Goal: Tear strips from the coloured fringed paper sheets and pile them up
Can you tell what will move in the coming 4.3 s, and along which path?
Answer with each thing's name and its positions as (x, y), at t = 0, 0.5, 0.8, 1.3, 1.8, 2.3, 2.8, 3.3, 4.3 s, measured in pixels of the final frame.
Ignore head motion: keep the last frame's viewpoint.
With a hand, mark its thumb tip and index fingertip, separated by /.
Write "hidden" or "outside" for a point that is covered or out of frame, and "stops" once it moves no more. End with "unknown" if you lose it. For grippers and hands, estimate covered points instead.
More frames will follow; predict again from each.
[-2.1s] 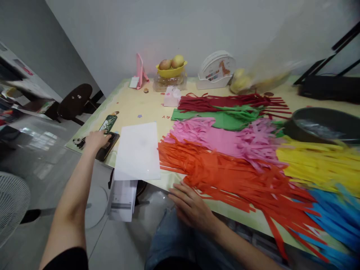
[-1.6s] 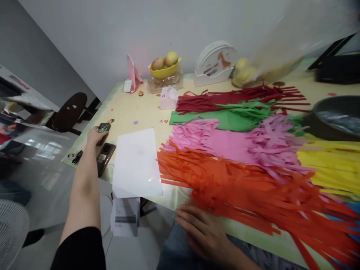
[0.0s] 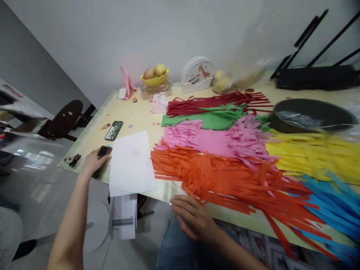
phone in black case: (102, 160) (85, 163) (134, 197) (170, 204) (178, 201) (178, 197) (174, 197) (152, 196) (165, 197)
left hand: (110, 154)/(103, 148) (84, 163)/(89, 157) (120, 200)/(138, 184) (155, 206)/(168, 193) (162, 202)/(178, 195) (162, 200)/(174, 192) (159, 201)/(168, 188) (140, 196)/(153, 180) (151, 198)/(165, 187)
right hand: (181, 213)/(171, 208) (182, 237)/(170, 234) (169, 236)/(167, 205) (176, 237)/(193, 194) (188, 236)/(201, 195) (195, 237)/(198, 203) (177, 240)/(177, 196) (188, 231)/(183, 202) (186, 223)/(183, 193)

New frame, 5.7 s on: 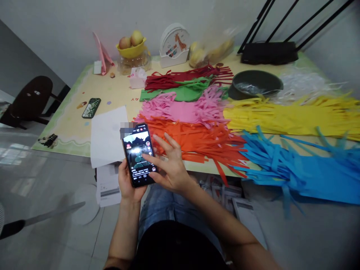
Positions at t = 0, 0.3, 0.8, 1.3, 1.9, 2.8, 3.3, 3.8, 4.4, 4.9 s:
phone in black case: (139, 155) (142, 154) (124, 159) (100, 165) (103, 161) (76, 139) stops
left hand: (126, 157)/(137, 149) (128, 156)/(139, 149) (113, 159)/(125, 149) (104, 170)/(105, 159) (100, 162)/(106, 152) (82, 142)/(71, 138) unknown
right hand: (146, 173)/(143, 157) (147, 175)/(144, 160) (167, 174)/(160, 160) (175, 166)/(168, 158) (175, 163)/(170, 157) (174, 164)/(169, 157) (191, 175)/(186, 166) (285, 154)/(305, 144) (183, 150)/(179, 143) (184, 134)/(181, 128)

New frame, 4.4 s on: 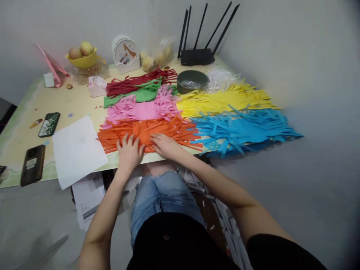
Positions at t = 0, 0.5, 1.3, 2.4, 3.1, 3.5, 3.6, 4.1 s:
phone in green patterned case: (49, 124) (49, 124) (49, 124) (38, 115) (46, 108) (48, 116) (49, 116) (51, 121)
left hand: (141, 145)/(139, 139) (137, 138)/(138, 131) (146, 145)/(146, 143) (33, 109)/(44, 114) (34, 102)/(54, 108) (58, 120)/(50, 119) (60, 117)/(54, 117) (146, 145)/(145, 142)
right hand: (152, 147)/(147, 141) (150, 132)/(147, 129) (158, 141)/(157, 139) (156, 149)/(154, 144) (155, 147)/(153, 143) (156, 145)/(152, 142) (156, 144)/(152, 142) (156, 140)/(154, 140)

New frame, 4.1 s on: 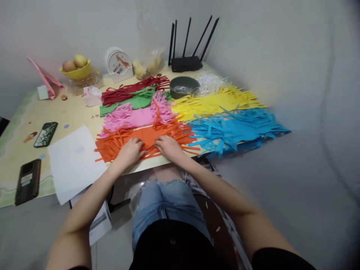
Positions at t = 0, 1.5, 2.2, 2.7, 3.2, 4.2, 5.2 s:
left hand: (146, 151)/(145, 148) (139, 136)/(140, 136) (141, 136)/(142, 136) (141, 134)/(142, 133) unknown
right hand: (155, 146)/(154, 146) (154, 134)/(154, 134) (152, 126)/(151, 124) (156, 131)/(154, 132) (150, 129)/(152, 129) (150, 127)/(149, 128) (147, 126)/(146, 127)

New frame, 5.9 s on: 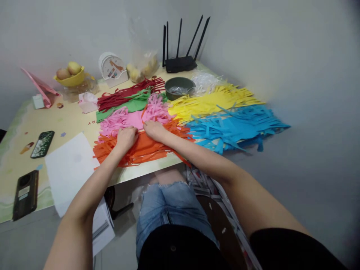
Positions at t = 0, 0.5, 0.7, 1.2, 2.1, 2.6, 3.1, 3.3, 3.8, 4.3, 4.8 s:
orange fringed paper sheet: (142, 140) (141, 139) (141, 139) (139, 136) (138, 151) (135, 173) (143, 171) (145, 162) (145, 157) (144, 153) (143, 149)
right hand: (146, 128)/(145, 128) (143, 129)/(142, 129) (143, 128)/(142, 128) (142, 131)/(141, 129) (139, 135)/(137, 136) (130, 182)/(132, 183) (134, 171)/(136, 169) (135, 160)/(136, 155) (179, 75)/(178, 77) (173, 87)/(175, 86) (150, 130)/(151, 131)

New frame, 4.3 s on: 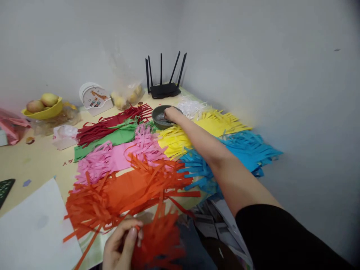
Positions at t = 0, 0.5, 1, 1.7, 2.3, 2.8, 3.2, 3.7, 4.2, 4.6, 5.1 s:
orange fringed paper sheet: (131, 244) (130, 232) outside outside outside outside outside outside outside outside outside
thin silver twist tie: hidden (138, 204) outside outside outside outside outside outside outside outside hidden
right hand: (162, 116)/(164, 115) (138, 204)/(140, 199) outside outside outside/(120, 268) outside/(125, 265) outside/(122, 264) outside outside outside outside/(117, 265)

